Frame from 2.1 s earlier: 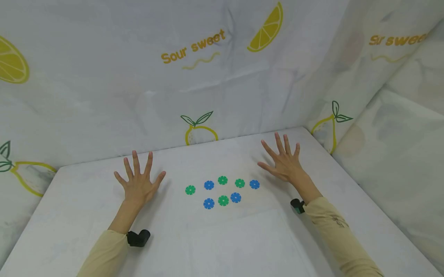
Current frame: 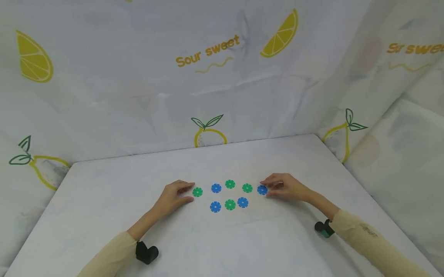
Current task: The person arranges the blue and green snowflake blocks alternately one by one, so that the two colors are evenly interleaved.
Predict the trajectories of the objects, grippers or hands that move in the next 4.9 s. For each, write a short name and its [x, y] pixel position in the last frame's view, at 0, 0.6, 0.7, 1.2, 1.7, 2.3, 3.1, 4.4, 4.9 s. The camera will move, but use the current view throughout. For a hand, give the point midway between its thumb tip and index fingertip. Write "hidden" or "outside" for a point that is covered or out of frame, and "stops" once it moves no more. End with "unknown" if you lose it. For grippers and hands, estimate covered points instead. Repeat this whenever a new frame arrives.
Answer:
green snowflake block: [197, 192] [198, 193] [198, 193] [187, 182] [180, 172] stops
blue snowflake block: [262, 190] [262, 190] [262, 190] [262, 190] [262, 190] [262, 190] [262, 190] [261, 179] [248, 170]
left hand: [199, 192] [203, 193] [203, 192] [191, 183] [183, 173] stops
right hand: [270, 191] [270, 191] [270, 191] [270, 191] [269, 192] [269, 192] [269, 192] [268, 180] [255, 171]

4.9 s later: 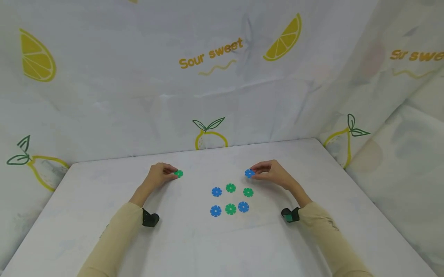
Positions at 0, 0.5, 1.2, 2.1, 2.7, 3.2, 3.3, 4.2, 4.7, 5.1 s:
blue snowflake block: [249, 174] [225, 172] [199, 170] [189, 173] stops
left hand: [181, 174] [181, 174] [181, 174] [182, 173] [182, 173] [182, 172] [182, 172] [192, 173] stops
right hand: [257, 175] [232, 173] [207, 171] [195, 172] [192, 173] [193, 171] [194, 169] [232, 179] [253, 187] [261, 193]

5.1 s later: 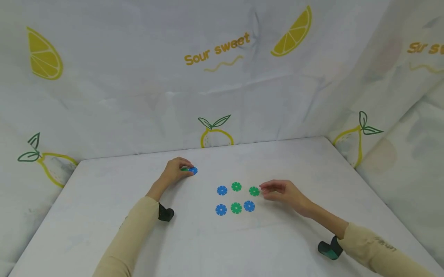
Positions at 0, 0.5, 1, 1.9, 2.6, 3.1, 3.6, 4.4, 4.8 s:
green snowflake block: [254, 191] [254, 191] [254, 191] [253, 183] [250, 166] [234, 163] [220, 164] [205, 169] [204, 170]
right hand: [268, 193] [266, 195] [261, 191] [260, 183] [257, 166] [241, 163] [226, 164] [210, 169] [210, 168]

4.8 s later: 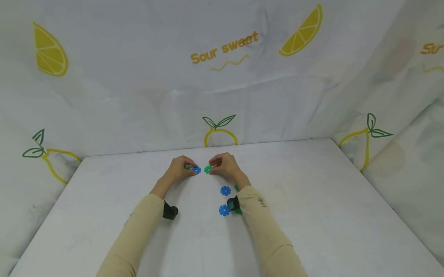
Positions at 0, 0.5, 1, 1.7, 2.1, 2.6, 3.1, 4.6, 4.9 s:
blue snowflake block: [253, 208] [253, 208] [253, 208] [253, 208] [253, 208] [253, 208] [253, 208] [258, 216] [259, 216]
right hand: [214, 168] [211, 169] [211, 169] [212, 168] [225, 166] [246, 168] [258, 188] [262, 211] [265, 213]

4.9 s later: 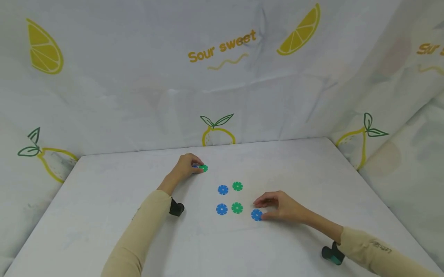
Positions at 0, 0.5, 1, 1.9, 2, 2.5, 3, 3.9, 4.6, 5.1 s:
blue snowflake block: [257, 215] [257, 215] [256, 215] [259, 185] [258, 180] [243, 166] [228, 161] [215, 166] stops
right hand: [262, 212] [261, 216] [263, 216] [268, 186] [266, 182] [251, 167] [236, 161] [222, 166] stops

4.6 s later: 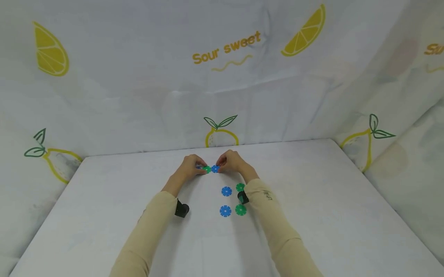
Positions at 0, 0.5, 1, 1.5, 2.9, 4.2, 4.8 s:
left hand: [211, 170] [212, 169] [213, 168] [219, 168] stops
right hand: [223, 169] [223, 169] [223, 168] [239, 162] [248, 208] [247, 211] [250, 205]

